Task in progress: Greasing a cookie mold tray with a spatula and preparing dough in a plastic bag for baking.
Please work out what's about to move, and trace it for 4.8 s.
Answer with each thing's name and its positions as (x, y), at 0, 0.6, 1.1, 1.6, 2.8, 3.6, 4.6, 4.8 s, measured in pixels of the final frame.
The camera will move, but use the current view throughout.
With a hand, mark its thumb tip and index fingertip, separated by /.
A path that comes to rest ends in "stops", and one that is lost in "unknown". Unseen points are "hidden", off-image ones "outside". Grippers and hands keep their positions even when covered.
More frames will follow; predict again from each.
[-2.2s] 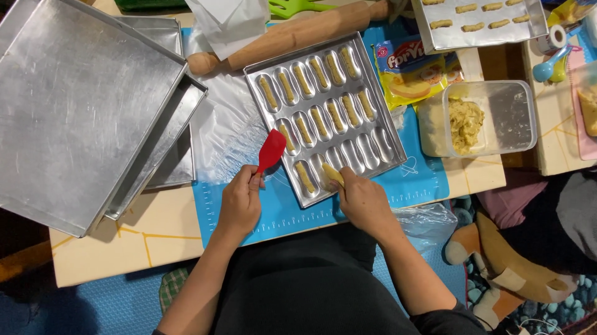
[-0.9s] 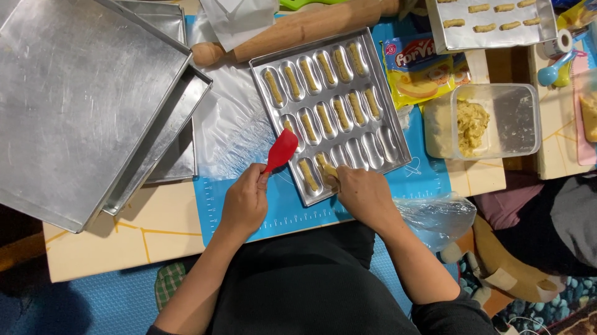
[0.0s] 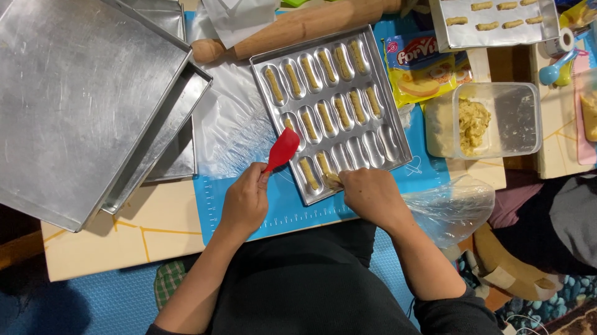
red silicone spatula: (271, 166) (285, 185) (290, 166) (306, 163) (277, 120) (279, 124) stops
clear plastic piping bag with dough: (347, 184) (348, 188) (350, 188) (354, 190) (372, 180) (360, 171) stops
left hand: (265, 170)/(270, 174) (280, 182)/(284, 184) (304, 170)/(303, 169) (309, 167)/(312, 167) (271, 118)/(282, 114) (273, 126)/(283, 118) stops
right hand: (355, 180)/(350, 187) (356, 185)/(354, 194) (353, 186)/(354, 196) (359, 189)/(357, 197) (367, 183)/(359, 176) (356, 171)/(364, 170) (349, 168)/(359, 172) (351, 170)/(360, 174)

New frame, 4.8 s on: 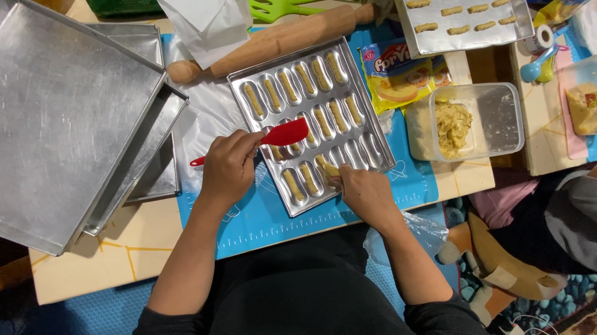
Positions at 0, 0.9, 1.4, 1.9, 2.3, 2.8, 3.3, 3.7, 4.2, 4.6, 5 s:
red silicone spatula: (259, 141) (258, 143) (262, 147) (274, 163) (300, 166) (308, 164) (275, 122) (268, 120) (272, 122) stops
clear plastic piping bag with dough: (341, 179) (347, 183) (347, 186) (348, 191) (354, 191) (370, 193) (380, 188) (365, 180) (354, 170) stops
left hand: (254, 145)/(264, 133) (255, 144)/(265, 134) (259, 149)/(272, 136) (282, 164)/(294, 160) (312, 177)/(312, 172) (318, 174)/(316, 171) (263, 125)/(287, 112) (261, 123)/(276, 113) (264, 126)/(278, 115) (264, 130)/(281, 118) (264, 131)/(282, 118)
right hand: (336, 178)/(345, 182) (350, 181)/(350, 188) (351, 181)/(352, 189) (353, 188)/(357, 196) (358, 189)/(360, 197) (376, 194)/(380, 202) (375, 191)/(366, 182) (365, 178)/(351, 172) (349, 168)/(346, 158) (347, 172)/(347, 163) (349, 171)/(347, 163)

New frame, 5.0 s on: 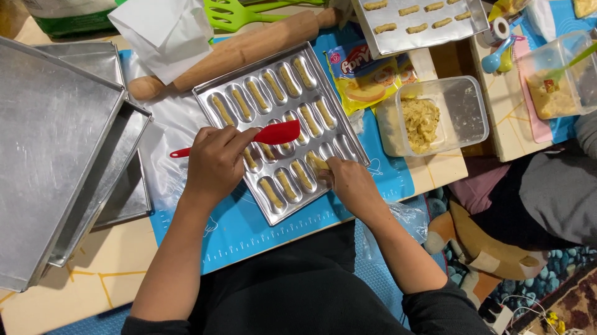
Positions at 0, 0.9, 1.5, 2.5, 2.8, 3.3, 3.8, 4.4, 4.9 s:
red silicone spatula: (247, 139) (248, 140) (246, 140) (279, 171) (290, 170) (289, 159) (254, 131) (249, 123) (248, 125)
clear plastic piping bag with dough: (329, 172) (334, 175) (338, 177) (343, 184) (348, 182) (370, 183) (367, 171) (369, 166) (346, 161)
left hand: (239, 144)/(256, 130) (240, 146)/(257, 130) (240, 146)/(257, 130) (289, 177)/(298, 172) (303, 184)/(306, 177) (303, 171)/(310, 169) (249, 135)/(267, 120) (244, 126)/(260, 113) (245, 128)/(263, 113)
right hand: (329, 175)/(326, 168) (336, 173)/(330, 172) (342, 172)/(336, 174) (347, 182)/(345, 183) (347, 180)/(346, 186) (362, 186)/(358, 185) (365, 175)/(356, 157) (367, 166)/(353, 164) (341, 159)/(345, 158)

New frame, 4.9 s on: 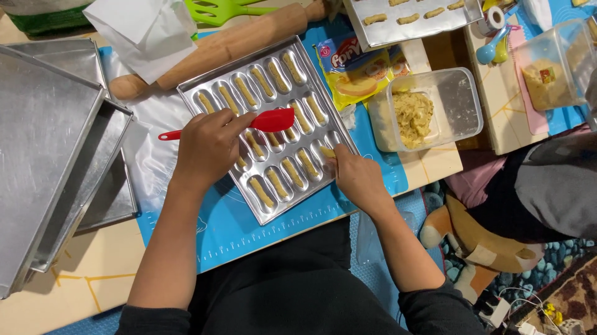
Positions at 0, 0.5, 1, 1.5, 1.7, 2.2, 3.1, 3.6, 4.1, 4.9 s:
red silicone spatula: (238, 126) (237, 127) (237, 128) (238, 128) (237, 128) (240, 128) (294, 157) (298, 155) (264, 130) (258, 128)
clear plastic piping bag with dough: (339, 160) (333, 156) (334, 158) (338, 162) (340, 164) (344, 168) (349, 171) (364, 173) (379, 167) (357, 151)
left hand: (234, 129)/(252, 114) (235, 129)/(253, 116) (238, 130)/(253, 116) (239, 130)/(254, 116) (238, 129)/(254, 115) (241, 132)/(256, 116) (308, 167)/(310, 166) (310, 164)/(316, 162) (265, 128)/(284, 116) (257, 127)/(277, 115)
right hand: (333, 158)/(337, 157) (334, 154)/(332, 154) (338, 156)/(335, 157) (339, 159)/(339, 162) (342, 159)/(340, 163) (346, 164)/(341, 165) (350, 171)/(351, 174) (361, 176)/(356, 172) (376, 171)/(364, 157) (353, 147)/(356, 148)

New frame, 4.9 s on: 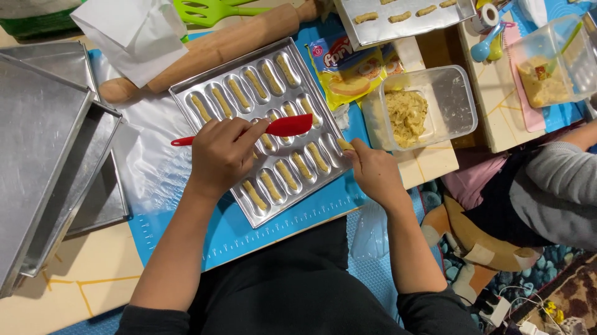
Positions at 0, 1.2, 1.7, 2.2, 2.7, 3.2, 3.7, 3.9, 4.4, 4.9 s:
red silicone spatula: (252, 131) (216, 114) (228, 118) (232, 120) (233, 120) (234, 121) (233, 121) (240, 127) (273, 154) (272, 153)
clear plastic piping bag with dough: (354, 154) (340, 149) (336, 157) (332, 154) (332, 156) (334, 161) (338, 165) (339, 165) (342, 165) (346, 166)
left hand: (251, 131)/(270, 118) (209, 114)/(223, 101) (222, 118)/(238, 107) (226, 121)/(246, 109) (228, 122)/(248, 108) (230, 122)/(248, 109) (228, 123)/(249, 109) (236, 125)/(258, 112) (285, 160)/(297, 149) (284, 162)/(293, 149)
right hand: (349, 149)/(353, 150) (334, 143)/(336, 148) (331, 152)/(338, 154) (337, 148)/(332, 148) (337, 151)/(331, 150) (338, 154)/(332, 155) (343, 155)/(338, 159) stops

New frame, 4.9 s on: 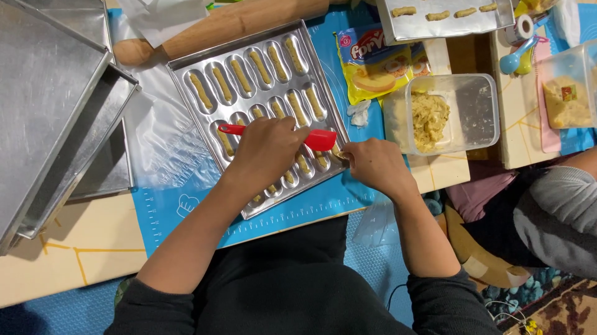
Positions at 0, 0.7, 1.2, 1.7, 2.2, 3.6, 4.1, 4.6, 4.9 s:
red silicone spatula: (280, 135) (298, 148) (305, 143) (297, 127) (177, 156) (201, 174) (184, 190) (179, 205) (176, 127)
clear plastic piping bag with dough: (352, 158) (355, 163) (374, 164) (400, 170) (384, 132) (366, 149) stops
metal cookie mold tray with oval cavities: (260, 118) (260, 118) (260, 118) (260, 118) (260, 118) (260, 129) (269, 130) (298, 135) (400, 46)
left hand: (290, 145)/(302, 133) (307, 155)/(316, 150) (318, 151)/(318, 151) (308, 132)/(318, 130) (179, 163)/(174, 151) (207, 187)/(204, 174) (210, 199)/(197, 174) (198, 180)/(217, 171) (199, 99)/(215, 83)
right hand: (354, 151)/(347, 151) (354, 153)/(353, 163) (373, 165)/(370, 166) (394, 170)/(390, 165) (364, 127)/(386, 101) (338, 163)/(342, 156) (356, 180)/(352, 168) (372, 187)/(365, 167) (453, 138)/(438, 124)

